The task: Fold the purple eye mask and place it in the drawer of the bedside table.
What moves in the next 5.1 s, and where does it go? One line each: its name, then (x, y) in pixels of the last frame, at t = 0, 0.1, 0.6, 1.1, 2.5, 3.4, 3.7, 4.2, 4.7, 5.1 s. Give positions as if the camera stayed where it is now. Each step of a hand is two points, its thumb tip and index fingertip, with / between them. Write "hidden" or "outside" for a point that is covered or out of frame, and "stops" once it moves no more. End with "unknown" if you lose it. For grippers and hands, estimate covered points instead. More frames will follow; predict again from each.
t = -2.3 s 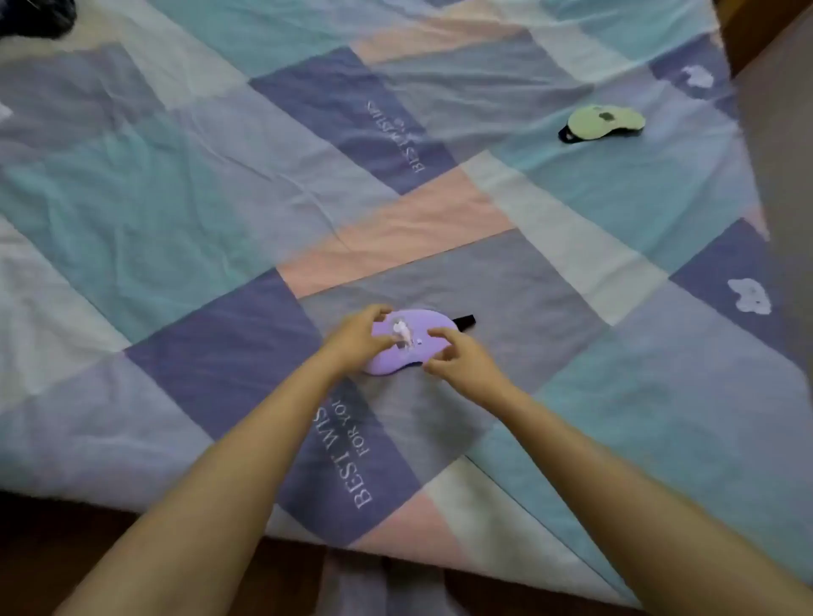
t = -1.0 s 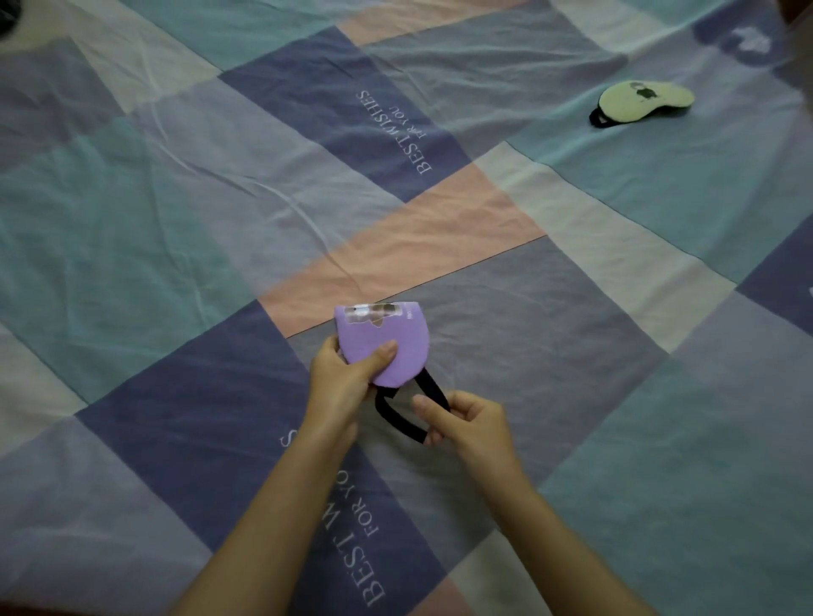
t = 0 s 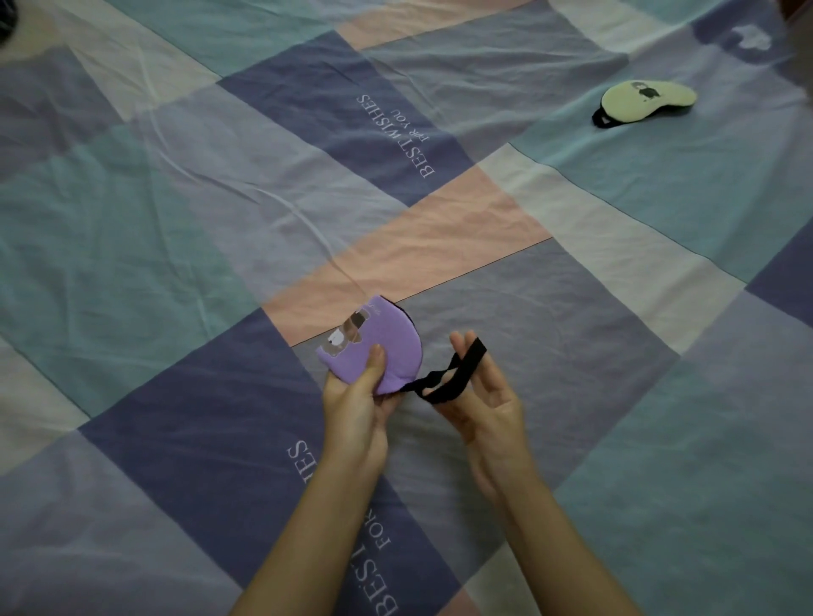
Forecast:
purple eye mask: (375, 345) (394, 346) (443, 402) (435, 416) hidden outside outside outside outside outside
left hand: (379, 345)/(368, 330) (400, 348)/(391, 331) (430, 380)/(439, 358) (438, 397)/(439, 353) unknown
right hand: (430, 384)/(459, 335) (423, 394)/(454, 332) (443, 411)/(444, 388) (434, 440)/(422, 389) unknown

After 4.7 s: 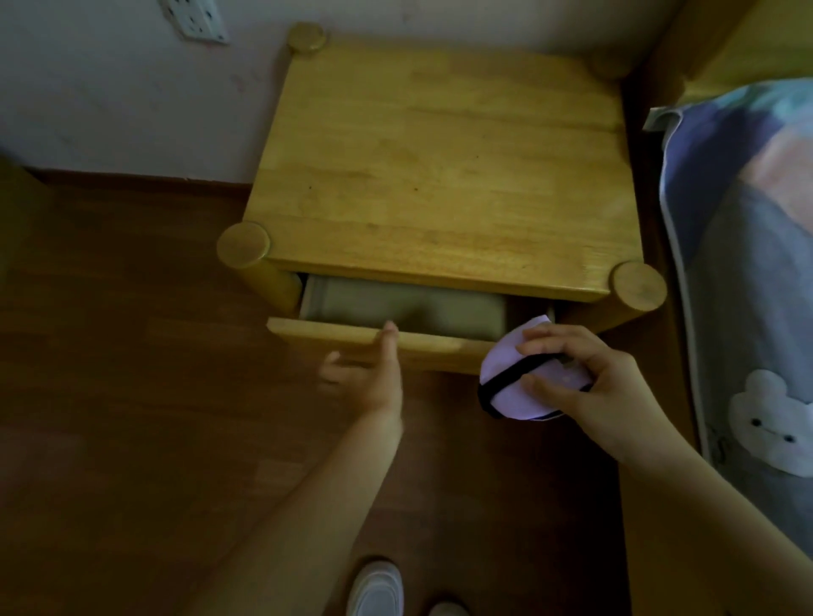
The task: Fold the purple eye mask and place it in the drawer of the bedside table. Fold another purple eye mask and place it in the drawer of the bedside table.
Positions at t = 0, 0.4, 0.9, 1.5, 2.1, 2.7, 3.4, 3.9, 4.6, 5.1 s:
purple eye mask: (530, 372) (518, 344) (492, 353) (483, 379) (501, 384) stops
wooden bedside table drawer: (413, 340) (423, 353) (421, 387) (618, 386) stops
left hand: (390, 322)/(345, 348) (410, 319)/(404, 321) (433, 344)/(413, 358) (434, 372)/(431, 354) (671, 408)/(663, 370) outside outside outside outside outside
right hand: (526, 382)/(520, 352) (536, 326)/(526, 311) (498, 355)/(486, 328) (476, 396)/(473, 365) outside outside outside outside outside outside

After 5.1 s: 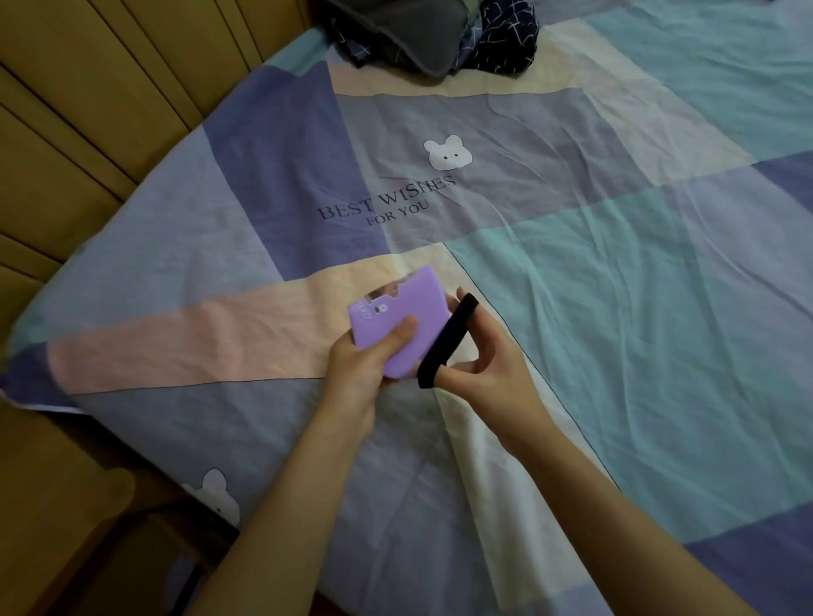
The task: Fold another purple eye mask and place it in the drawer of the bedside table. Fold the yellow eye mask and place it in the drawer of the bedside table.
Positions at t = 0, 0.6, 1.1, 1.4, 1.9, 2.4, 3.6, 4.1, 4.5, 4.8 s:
purple eye mask: (401, 320) (440, 375) (403, 376) (321, 399) outside outside outside hidden hidden hidden
left hand: (416, 321)/(401, 302) (421, 320)/(438, 335) (372, 331)/(391, 330) (244, 404)/(225, 363) outside outside outside unknown
right hand: (418, 371)/(443, 289) (435, 378)/(454, 335) (385, 405)/(381, 349) (315, 428)/(296, 377) outside outside outside unknown

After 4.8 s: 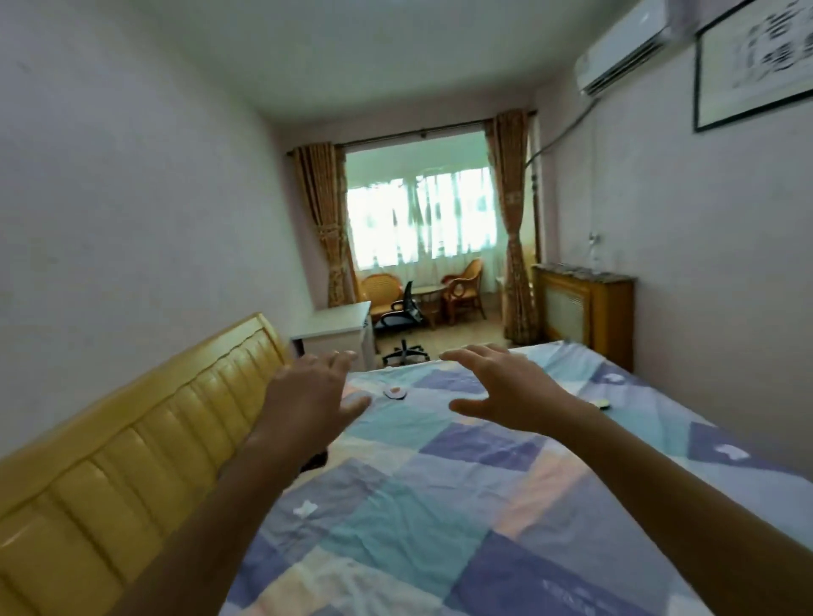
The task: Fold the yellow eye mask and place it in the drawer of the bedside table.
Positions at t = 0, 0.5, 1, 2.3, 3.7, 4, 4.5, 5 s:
yellow eye mask: (600, 405) (600, 405) (600, 405) (600, 405) (600, 405) (595, 404) (591, 388) (588, 395)
left hand: (376, 389)/(361, 343) outside outside outside (605, 397)/(589, 393) (595, 404)/(587, 403) (584, 381)/(580, 382) (587, 390)/(584, 395)
right hand: (447, 401)/(438, 347) outside outside outside (601, 381)/(591, 385) (595, 398)/(582, 401) (587, 387)/(580, 388) (605, 392)/(597, 395)

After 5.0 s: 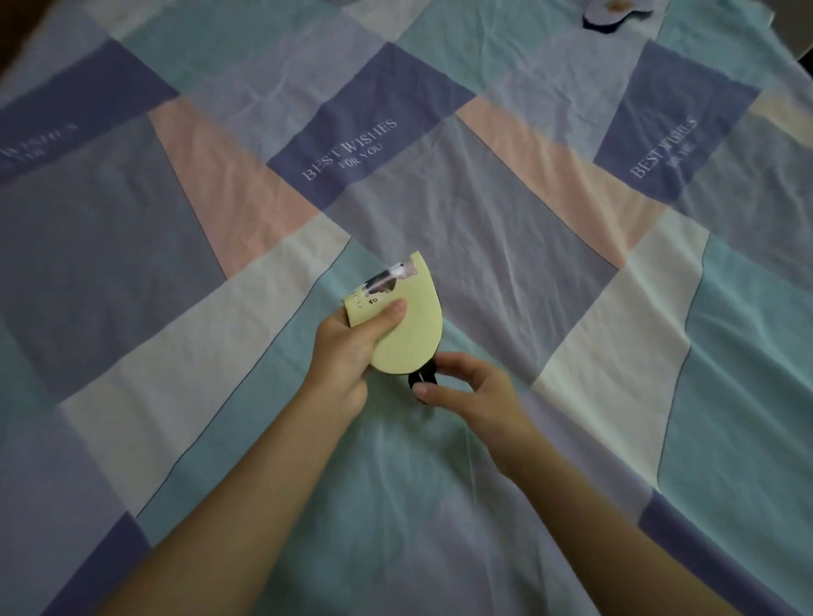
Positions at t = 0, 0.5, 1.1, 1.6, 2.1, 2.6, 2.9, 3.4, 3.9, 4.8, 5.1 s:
yellow eye mask: (400, 315) (365, 339) (349, 330) (383, 353) (411, 408) (406, 386) (405, 376) (396, 385) (387, 410) hidden hidden
left hand: (404, 304)/(396, 295) (365, 330)/(353, 320) (350, 317)/(339, 303) (385, 343)/(372, 330) (416, 404)/(407, 396) (406, 374)/(403, 357) (411, 364)/(399, 349) (400, 374)/(390, 355) (406, 407)/(378, 341) unknown
right hand: (413, 392)/(418, 365) (502, 325)/(496, 341) (426, 437)/(423, 436) (428, 390)/(445, 332) (384, 433)/(415, 374) (410, 411)/(406, 385) (408, 418)/(400, 403) (427, 426)/(443, 352) (379, 415)/(361, 375) unknown

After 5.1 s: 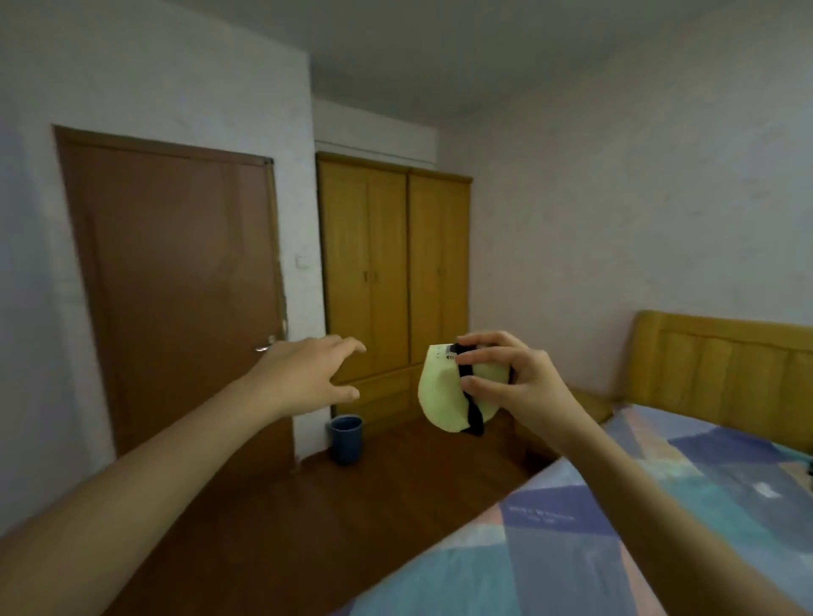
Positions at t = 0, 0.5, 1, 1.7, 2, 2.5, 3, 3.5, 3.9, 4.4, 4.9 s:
yellow eye mask: (460, 386) (242, 340) (230, 304) (284, 289) (326, 292) (381, 290) (434, 290) (498, 308) (524, 337) (538, 371) (537, 407)
left hand: (367, 387)/(372, 340) (163, 356)/(171, 323) (183, 309)/(185, 291) (265, 285)/(271, 271) (307, 289)/(313, 276) (367, 290)/(372, 280) (429, 292)/(435, 285) (492, 313)/(498, 310) (518, 337)/(521, 338) (541, 374)/(538, 379) (538, 408)/(534, 410)
right hand: (462, 380)/(453, 361) (245, 336)/(238, 322) (232, 301)/(226, 291) (286, 287)/(283, 279) (326, 289)/(327, 285) (382, 287)/(381, 284) (436, 289)/(434, 285) (500, 307)/(499, 303) (527, 335)/(525, 334) (539, 370)/(539, 369) (538, 408)/(538, 407)

